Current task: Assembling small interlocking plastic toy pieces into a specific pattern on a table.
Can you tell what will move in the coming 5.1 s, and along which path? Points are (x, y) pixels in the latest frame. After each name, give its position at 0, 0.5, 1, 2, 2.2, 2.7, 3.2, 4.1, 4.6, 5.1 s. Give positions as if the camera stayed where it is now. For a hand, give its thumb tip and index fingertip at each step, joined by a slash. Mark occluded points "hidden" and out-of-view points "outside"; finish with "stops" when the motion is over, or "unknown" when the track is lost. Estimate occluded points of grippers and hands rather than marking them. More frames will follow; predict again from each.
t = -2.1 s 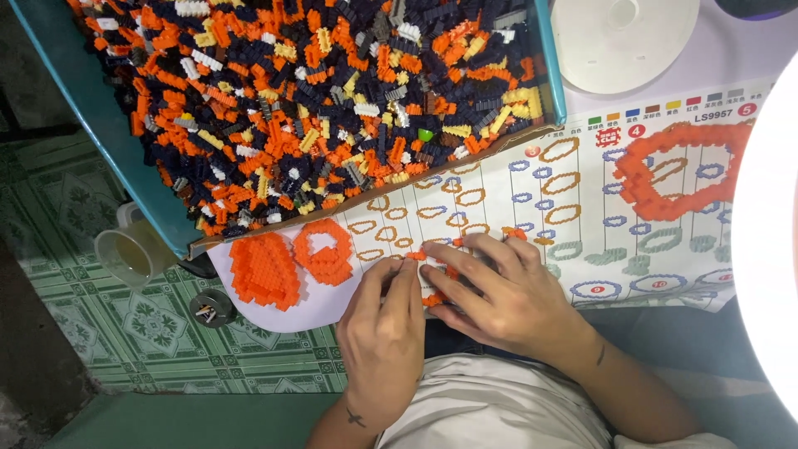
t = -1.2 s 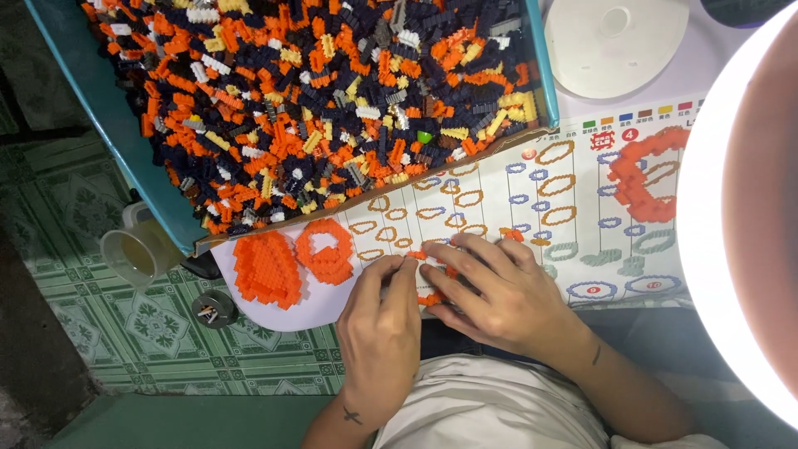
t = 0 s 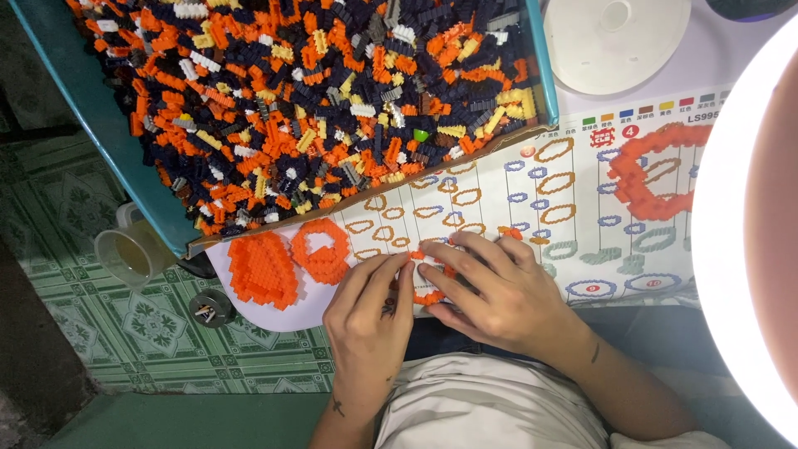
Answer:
small orange brick ring: (426, 277) (427, 277) (430, 278) (432, 283) (430, 278) (436, 277) (421, 271) (417, 292) (417, 291) (414, 300)
tiny orange brick: hidden hidden hidden hidden hidden (484, 266) (477, 280) (452, 292) (452, 293) (445, 299)
left hand: (405, 273)/(402, 254) (408, 274)/(405, 256) (409, 274)/(404, 257) (414, 281)/(411, 264) (434, 299)/(432, 288) (453, 305)/(440, 260) (452, 300)/(447, 276) (444, 323)/(434, 304) (442, 322)/(435, 306) (441, 334)/(425, 313)
right hand: (429, 300)/(426, 264) (431, 300)/(427, 265) (435, 299)/(427, 265) (432, 314)/(427, 272) (449, 304)/(449, 284) (492, 279)/(487, 260) (485, 290)/(480, 276) (465, 306)/(457, 291) (463, 308)/(456, 291) (457, 315)/(450, 296)

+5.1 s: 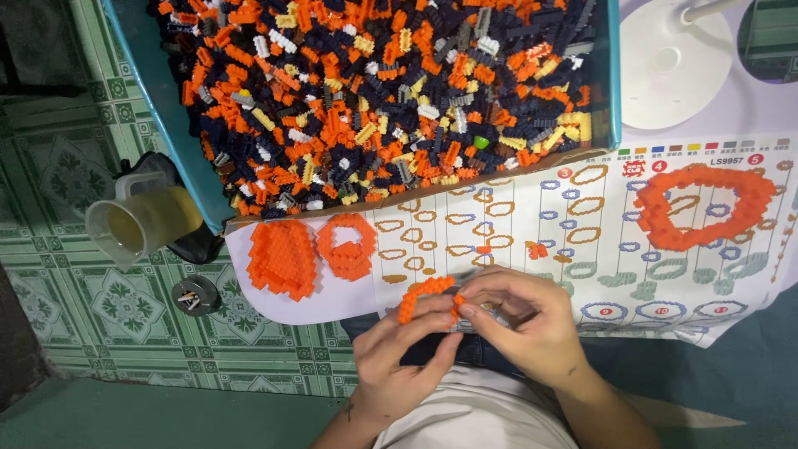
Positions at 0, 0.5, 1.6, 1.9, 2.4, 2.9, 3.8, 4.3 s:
small orange brick ring: (429, 299) (437, 312) (430, 290) (435, 282) (459, 283) (462, 292) (485, 283) (486, 283)
left hand: (454, 335)/(443, 313) (419, 335)/(422, 310) (415, 303)/(412, 274) (417, 291)/(402, 265) (440, 295)/(425, 260) (451, 289)/(450, 271) (455, 315)/(435, 306) (458, 314)/(438, 307)
right hand: (469, 318)/(465, 298) (470, 312)/(460, 300) (525, 258)/(523, 233) (498, 268)/(491, 246) (513, 281)/(514, 262) (518, 291)/(525, 273) (477, 329)/(480, 315) (477, 328)/(482, 315)

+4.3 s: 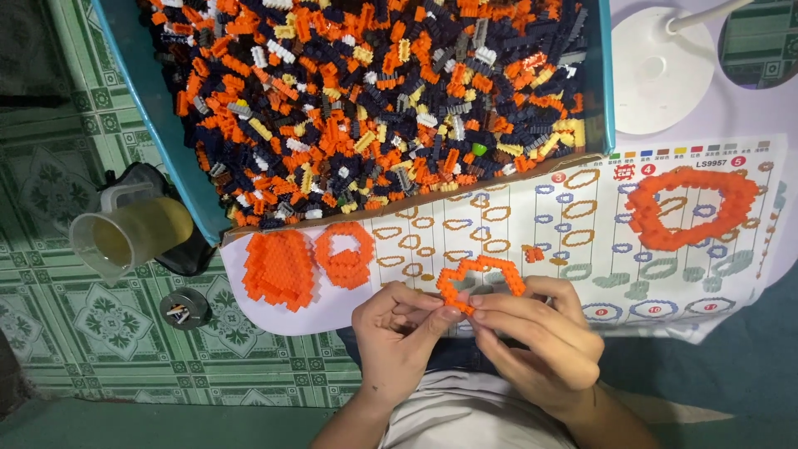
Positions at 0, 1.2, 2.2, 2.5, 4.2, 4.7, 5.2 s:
small orange brick ring: (480, 284) (484, 281) (439, 287) (438, 283) (438, 269) stops
left hand: (453, 316)/(433, 310) (459, 312)/(445, 305) (425, 289)/(430, 265) (426, 286)/(428, 257) unknown
right hand: (472, 329)/(478, 316) (476, 320)/(474, 311) (461, 312)/(454, 268) (456, 312)/(458, 265) (452, 299)/(468, 259) (452, 298)/(469, 258) (470, 311)/(478, 299)

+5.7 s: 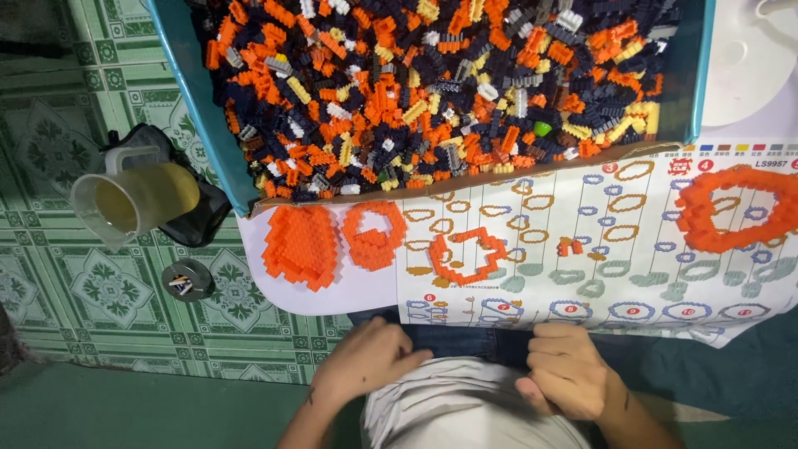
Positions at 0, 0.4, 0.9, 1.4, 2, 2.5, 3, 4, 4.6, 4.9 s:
small orange brick ring: (466, 257) (466, 257) (466, 257) (466, 257) (466, 257) (465, 251) (465, 249) (471, 255) (472, 271) (476, 303)
left hand: (426, 357)/(393, 376) (423, 327)/(393, 352) (422, 323)/(395, 339) (421, 323)/(398, 338) (416, 327)/(395, 339) (415, 321)/(398, 335) (415, 322)/(398, 334) (416, 322)/(393, 335) (414, 370)/(396, 383) (461, 304)/(459, 269)
right hand: (513, 374)/(547, 393) (534, 361)/(557, 380) (510, 327)/(541, 359) (507, 323)/(539, 354) (504, 321)/(534, 350) (491, 251)/(497, 226) (478, 246)/(493, 225) (486, 260)/(503, 228) (486, 262)/(492, 246) (483, 297)/(491, 274)

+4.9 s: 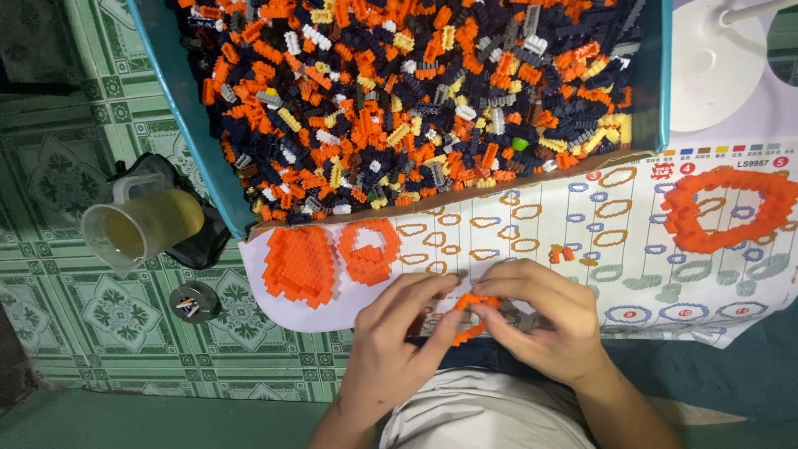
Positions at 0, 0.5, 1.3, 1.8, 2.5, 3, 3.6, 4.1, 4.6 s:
small orange brick ring: (471, 317) (481, 300) (480, 296) (468, 286) (470, 291) (475, 293) (481, 294) stops
left hand: (456, 318)/(453, 285) (470, 301)/(466, 288) (461, 280)/(458, 273) (457, 275)/(462, 246) (458, 283)/(460, 261) (459, 278)/(462, 258) (459, 277)/(461, 252) (456, 283)/(453, 272) (441, 280)/(445, 261)
right hand: (478, 310)/(484, 289) (488, 303)/(495, 284) (489, 299)/(490, 276) (501, 289)/(484, 251) (502, 289)/(486, 259) (498, 290)/(489, 258) (505, 287)/(495, 259) (504, 287)/(492, 258) (501, 286)/(489, 257)

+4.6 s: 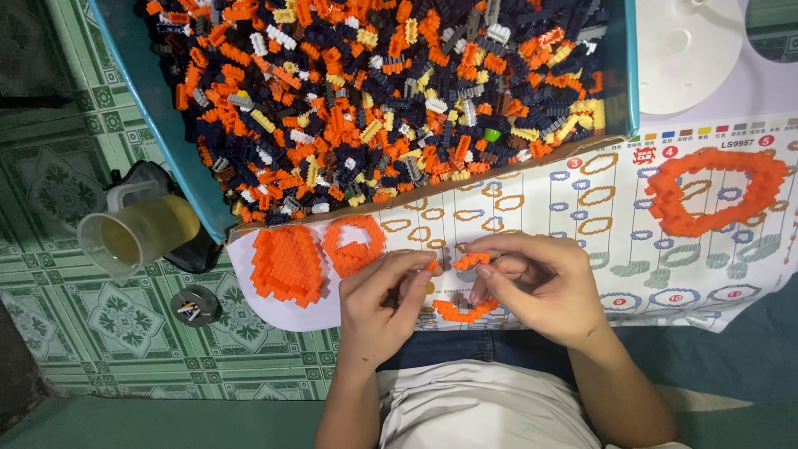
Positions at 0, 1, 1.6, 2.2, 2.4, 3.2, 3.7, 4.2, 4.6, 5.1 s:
tiny orange brick: (431, 266) (433, 280) (424, 287) (425, 282) (422, 284) (438, 281) (442, 280) hidden hidden hidden
left hand: (426, 277)/(428, 258) (441, 287)/(437, 271) (426, 285)/(423, 279) (429, 285)/(426, 271) (427, 277)/(432, 274) (433, 277)/(443, 270) (444, 289)/(437, 274) (444, 290)/(436, 285) (441, 286)/(432, 283) (452, 287)/(449, 263)
right hand: (486, 281)/(473, 252) (480, 283)/(471, 255) (479, 283)/(470, 256) (480, 280)/(467, 252) (481, 275)/(464, 250) (475, 277)/(463, 251) (475, 279)/(460, 259) (467, 287)/(460, 273) (461, 279)/(458, 269) (466, 289)/(463, 262)

